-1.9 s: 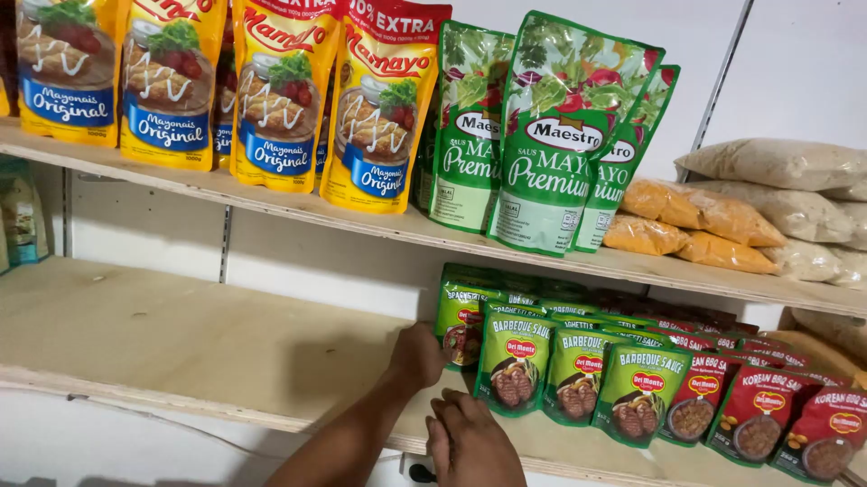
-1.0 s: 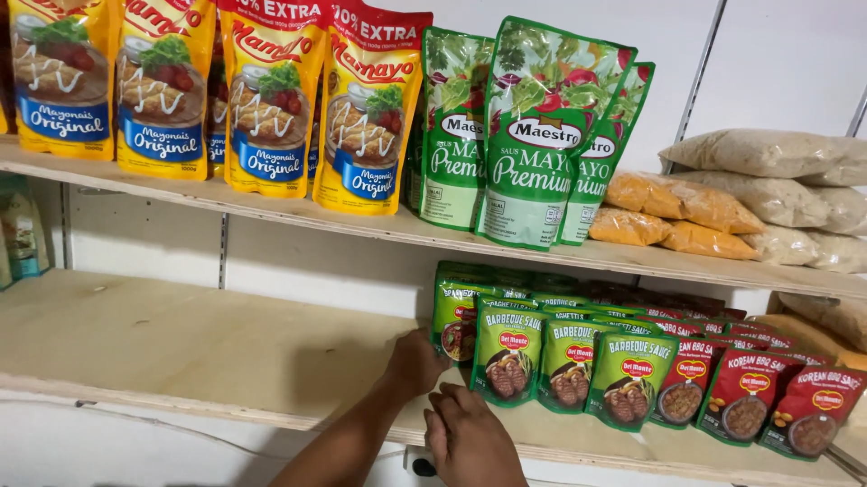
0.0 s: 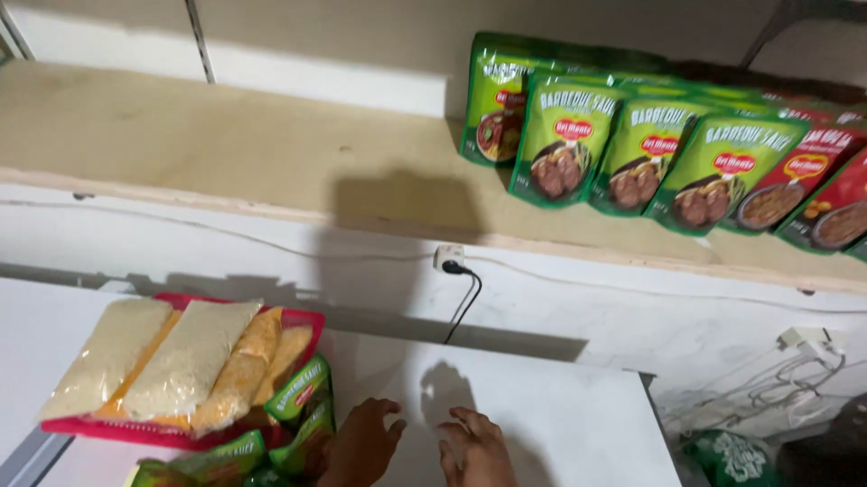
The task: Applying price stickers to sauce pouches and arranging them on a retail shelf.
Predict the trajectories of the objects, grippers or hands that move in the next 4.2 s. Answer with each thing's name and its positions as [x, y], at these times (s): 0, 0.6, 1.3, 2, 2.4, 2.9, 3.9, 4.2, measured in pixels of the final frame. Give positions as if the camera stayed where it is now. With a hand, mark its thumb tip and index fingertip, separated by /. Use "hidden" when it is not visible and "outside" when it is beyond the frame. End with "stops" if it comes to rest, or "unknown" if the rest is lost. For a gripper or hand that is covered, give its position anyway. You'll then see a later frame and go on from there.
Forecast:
green barbecue sauce pouch: hidden outside outside [441, 433] stops
yellow price sticker strip: hidden [390, 405] [409, 417] [409, 404] [404, 410] stops
left hand: [402, 424]/[394, 409] [397, 455]/[397, 440] [412, 456]/[406, 421] [407, 439]/[413, 415] [394, 426]/[407, 438] [399, 441]/[398, 407] [399, 438]/[403, 412] [403, 431]/[413, 442]
right hand: [448, 447]/[441, 429] outside outside/[445, 485] [415, 444]/[413, 426] [408, 444]/[410, 431] [411, 448]/[409, 437] [417, 438]/[418, 431] [422, 438]/[420, 429]

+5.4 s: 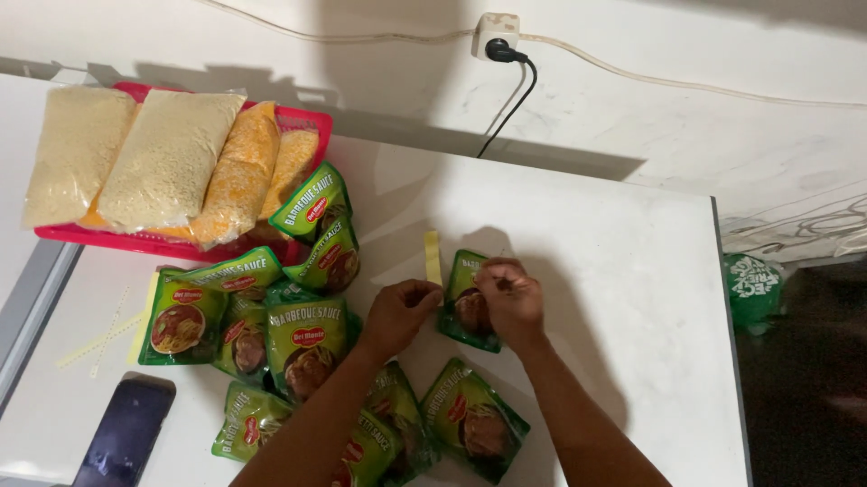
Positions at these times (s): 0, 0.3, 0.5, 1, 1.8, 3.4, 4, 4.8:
green barbecue sauce pouch: [471, 300] [473, 295] [475, 300] [472, 301] [475, 302] [527, 210] outside outside
yellow price sticker strip: [433, 262] [417, 255] [417, 255] [417, 255] [417, 255] hidden hidden hidden
left hand: [436, 295]/[438, 293] [454, 313]/[438, 279] [457, 322]/[439, 274] [460, 325]/[446, 281] [461, 324]/[445, 280] [504, 304]/[517, 249] outside outside
right hand: [481, 274]/[479, 278] [501, 291]/[501, 297] [492, 291]/[491, 299] [488, 292]/[488, 302] [491, 296]/[505, 298] [583, 183]/[553, 173] outside [584, 2]/outside

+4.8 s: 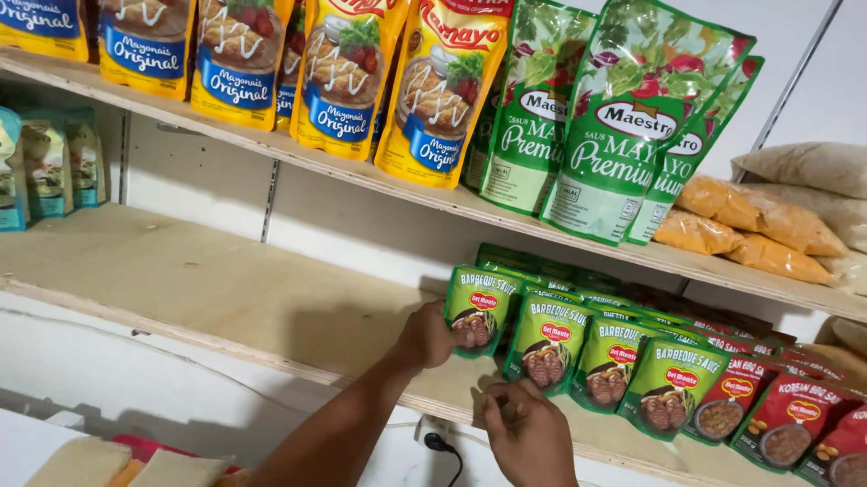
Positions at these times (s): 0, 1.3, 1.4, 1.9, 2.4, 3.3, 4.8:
green barbecue sauce pouch: [478, 313] [493, 315] [495, 316] [512, 301] [512, 301] hidden hidden
left hand: [473, 339]/[470, 319] [487, 355]/[483, 317] [486, 360]/[477, 319] [478, 387]/[473, 352] outside outside outside
right hand: [487, 401]/[490, 397] [483, 401]/[484, 393] [485, 405]/[486, 392] outside/[484, 479] unknown

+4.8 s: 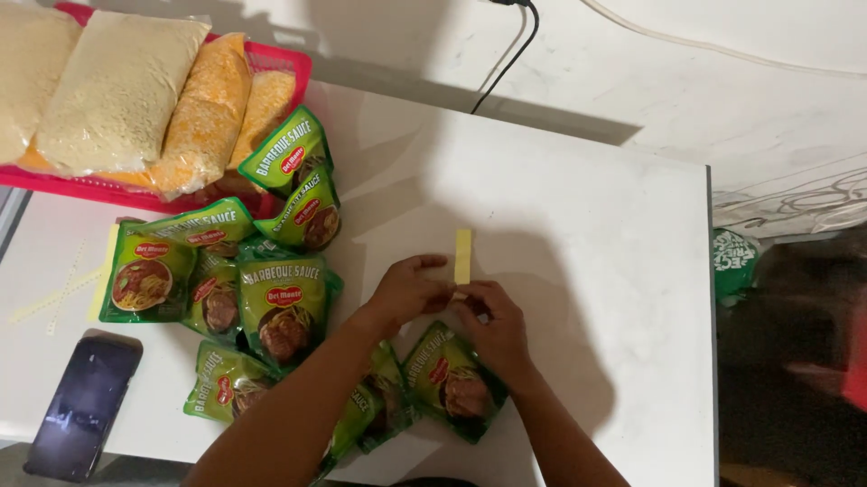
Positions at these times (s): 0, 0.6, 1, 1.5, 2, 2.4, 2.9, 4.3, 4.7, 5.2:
green barbecue sauce pouch: [454, 381] [454, 381] [454, 381] [453, 378] [450, 348] stops
yellow price sticker strip: [462, 260] [458, 258] [462, 259] [447, 234] stops
left hand: [449, 282]/[446, 261] [447, 280]/[448, 263] [449, 281]/[447, 264] [431, 328]/[411, 324] [444, 289]/[443, 279] [432, 335]/[438, 309] [432, 333]/[436, 306] [434, 323]/[433, 302] [438, 324]/[436, 305] [437, 323]/[433, 312]
right hand: [459, 304]/[461, 287] [456, 299]/[457, 291] [459, 298]/[461, 292] [475, 302]/[465, 298] [470, 326]/[475, 327] [454, 335]/[466, 340] [455, 349]/[469, 340] [456, 312]/[455, 320] [459, 299]/[450, 313] [455, 302]/[448, 312]

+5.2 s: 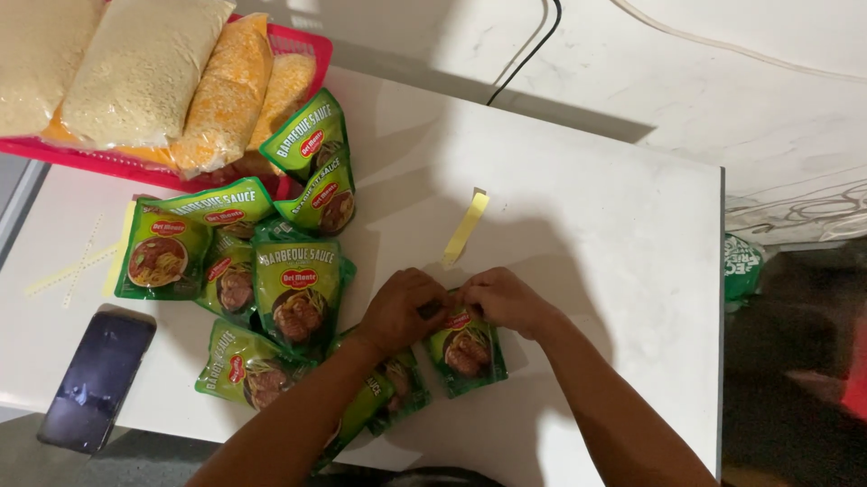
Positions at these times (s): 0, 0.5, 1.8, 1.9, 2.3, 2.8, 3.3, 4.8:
green barbecue sauce pouch: [463, 342] [463, 343] [464, 345] [464, 344] [465, 344] [460, 343] [475, 287] outside
left hand: [449, 316]/[446, 305] [447, 314]/[443, 303] [441, 305]/[445, 290] [442, 306]/[446, 291] [442, 306]/[446, 292] [445, 305]/[449, 283] [462, 276]/[462, 256] outside
right hand: [466, 296]/[458, 306] [467, 298]/[459, 297] [466, 335]/[484, 339] [464, 336]/[480, 334] [462, 343]/[480, 321] [477, 297]/[481, 303] [520, 251]/[511, 259] outside

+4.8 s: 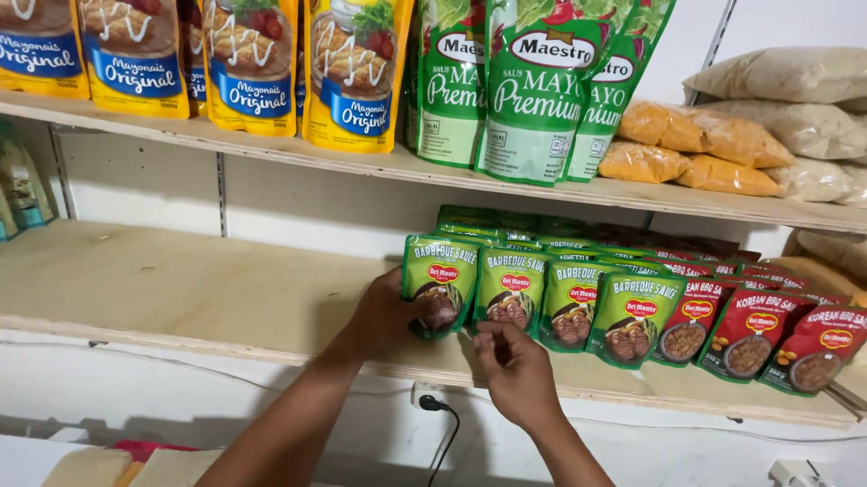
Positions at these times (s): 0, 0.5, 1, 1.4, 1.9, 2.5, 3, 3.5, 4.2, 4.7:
green barbecue sauce pouch: [439, 284] [445, 288] [443, 288] [417, 291] [453, 295] [460, 298] [432, 285] [444, 290] stops
left hand: [446, 303]/[449, 282] [426, 332]/[426, 289] [433, 330]/[426, 289] [415, 327]/[419, 296] [438, 334]/[439, 306] [449, 330]/[450, 300] [424, 312]/[422, 292] [442, 320]/[440, 294] [414, 312]/[415, 312] [414, 308]/[421, 305]
right hand: [479, 341]/[479, 332] [483, 337]/[482, 331] [486, 337]/[483, 332] [487, 342]/[491, 314] [483, 341]/[495, 308] [483, 343]/[492, 312] [484, 342]/[493, 311] [482, 343]/[492, 313] [483, 343]/[488, 320] [479, 342]/[482, 324]

